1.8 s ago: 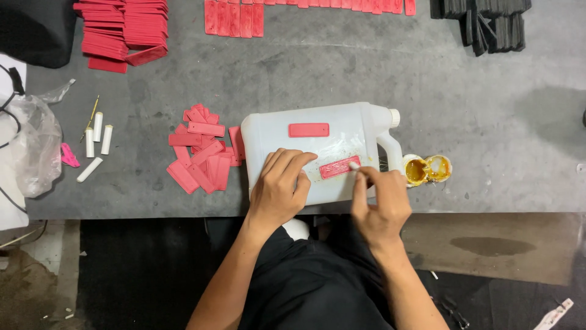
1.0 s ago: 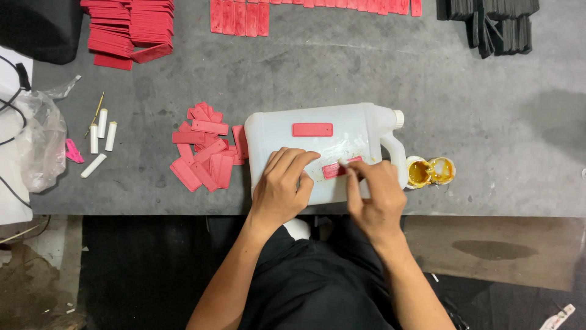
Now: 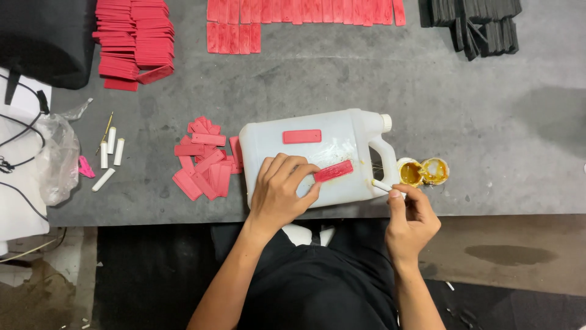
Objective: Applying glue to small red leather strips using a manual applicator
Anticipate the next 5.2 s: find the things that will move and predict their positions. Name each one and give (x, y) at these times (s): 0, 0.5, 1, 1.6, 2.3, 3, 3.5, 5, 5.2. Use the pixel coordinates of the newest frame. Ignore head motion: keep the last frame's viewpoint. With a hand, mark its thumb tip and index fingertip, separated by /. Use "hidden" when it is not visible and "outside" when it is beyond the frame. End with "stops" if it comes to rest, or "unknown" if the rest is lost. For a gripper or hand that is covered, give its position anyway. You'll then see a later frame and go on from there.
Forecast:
white glue applicator stick: (386, 188) (393, 171) (383, 131) (320, 49) (292, 34) (279, 21) (291, 21) (423, 172) (418, 172)
red leather strip: (333, 171) (317, 142) (277, 58) (280, 55) (274, 48) (265, 40) stops
red leather strip: (302, 137) (302, 137) (302, 137) (302, 137) (302, 137) (302, 137) (302, 137) (339, 170) (338, 170)
left hand: (319, 178)/(316, 171) (306, 156)/(303, 144) (277, 76)/(266, 69) (276, 69)/(269, 69) (272, 68)/(270, 63) (269, 65)/(262, 48) (262, 64)/(263, 62) (324, 180)/(324, 175) (322, 178)/(322, 173)
right hand: (396, 190)/(395, 188) (403, 171)/(404, 167) (394, 132)/(395, 130) (329, 42)/(323, 44) (299, 27)/(294, 27) (287, 14)/(282, 15) (299, 13)/(295, 15) (423, 173)/(425, 168) (415, 173)/(417, 170)

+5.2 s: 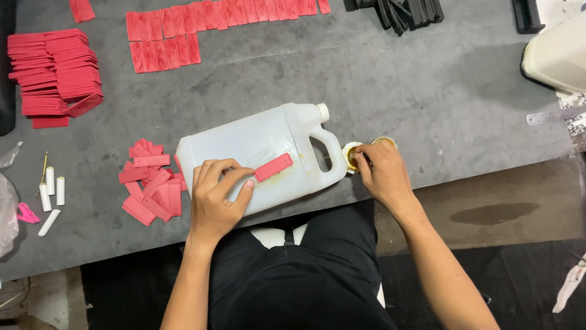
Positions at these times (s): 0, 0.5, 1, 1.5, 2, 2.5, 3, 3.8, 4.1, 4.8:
white glue applicator stick: (358, 154) (406, 162) (398, 158) (400, 152) (516, 141) (397, 146) (280, 162) (276, 161) (267, 164) (248, 173)
red leather strip: (273, 167) (273, 168) (273, 167) (273, 167) (272, 167) (272, 167) (269, 168) (264, 167) (261, 166) (259, 167)
left hand: (252, 178)/(253, 173) (250, 179)/(251, 176) (248, 179)/(251, 175) (251, 178)/(252, 173) (249, 178)/(251, 173) (248, 180)/(250, 174) (248, 182)/(251, 178) (240, 182)/(243, 178) (234, 178)/(238, 176) (227, 175)/(232, 174)
right hand: (356, 155)/(357, 152) (416, 156)/(413, 160) (407, 156)/(404, 154) (416, 142)/(408, 151) (554, 135)/(523, 150) (415, 142)/(411, 139) (281, 167)/(281, 163) (282, 161)/(280, 160) (274, 165)/(271, 164) (254, 174)/(250, 173)

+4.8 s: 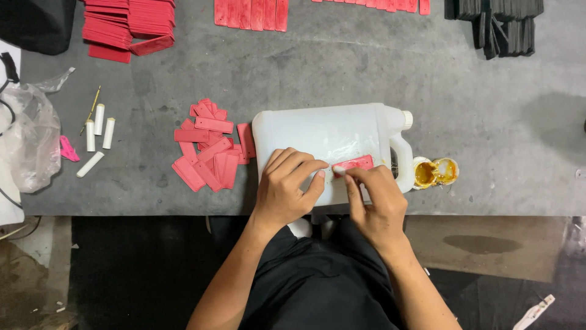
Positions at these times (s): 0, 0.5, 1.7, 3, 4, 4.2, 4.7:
white glue applicator stick: (342, 171) (353, 166) (343, 177) (364, 162) (451, 174) (441, 175) (453, 179)
right hand: (347, 172)/(344, 171) (361, 166)/(357, 165) (351, 180)/(346, 182) (371, 163)/(368, 162) (459, 175)/(461, 169) (444, 176)/(447, 173) (457, 178)/(459, 177)

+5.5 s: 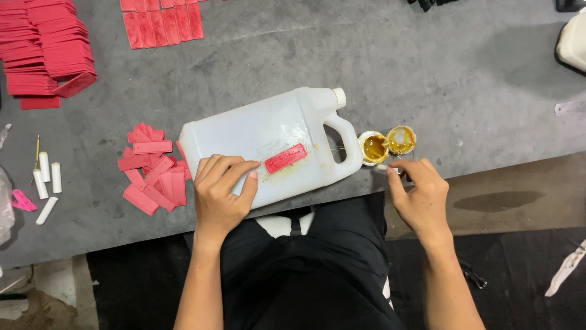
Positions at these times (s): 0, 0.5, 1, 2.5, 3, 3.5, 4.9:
white glue applicator stick: (388, 169) (420, 165) (301, 155) (286, 149) (299, 151) (275, 168) (314, 158)
right hand: (393, 168)/(391, 167) (432, 168)/(437, 165) (309, 157)/(306, 156) (294, 148)/(290, 147) (307, 150)/(304, 148) (282, 173)/(279, 174) (324, 158)/(322, 157)

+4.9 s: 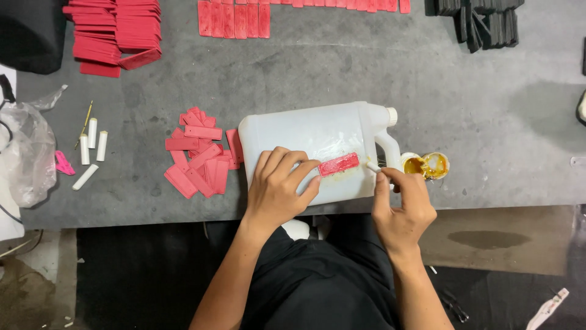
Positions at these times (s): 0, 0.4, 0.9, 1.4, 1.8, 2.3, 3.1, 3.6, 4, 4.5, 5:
white glue applicator stick: (375, 169) (400, 174) (388, 150) (372, 77) (322, 34) (299, 11) outside outside outside (384, 44) (432, 156)
red leather strip: (339, 164) (339, 167) (336, 153) (289, 58) (279, 45) (280, 38) (275, 26) (272, 22) stops
left hand: (317, 173)/(317, 166) (324, 177)/(321, 169) (322, 168)/(322, 158) (281, 77)/(274, 65) (277, 63)/(269, 56) (280, 52)/(275, 53) (281, 52)/(276, 40) (280, 51)/(273, 34) (274, 54)/(272, 43) (201, 135)/(202, 122) (225, 175)/(199, 154)
right hand: (384, 171)/(382, 169) (408, 176)/(409, 172) (403, 155)/(397, 149) (388, 76)/(383, 74) (333, 31)/(330, 29) (310, 9)/(305, 6) outside outside outside (397, 44)/(392, 41) (446, 161)/(443, 155)

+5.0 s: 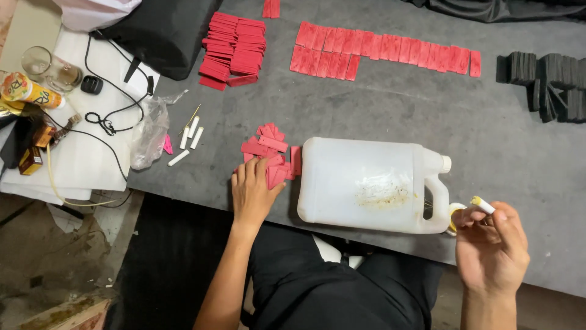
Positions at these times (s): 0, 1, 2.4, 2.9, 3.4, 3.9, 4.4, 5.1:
white glue applicator stick: (484, 205) (486, 220) (492, 223) (473, 219) (428, 183) (388, 153) (452, 173) (509, 226)
small bunch of red leather strips: hidden (275, 171) (278, 169) (303, 155) (364, 167) (367, 164) (361, 154) (376, 164)
left hand: (282, 185)/(268, 161) (276, 179)/(277, 162) (274, 174)/(280, 168) (307, 162)/(311, 148) (348, 172)/(371, 159) (357, 167)/(372, 154) (356, 156)/(366, 151) (375, 179)/(386, 154)
right hand: (499, 213)/(496, 206) (499, 226)/(494, 224) (504, 231)/(501, 231) (485, 225)/(487, 223) (442, 191)/(436, 183) (401, 160)/(397, 154) (465, 186)/(462, 175) (519, 237)/(519, 233)

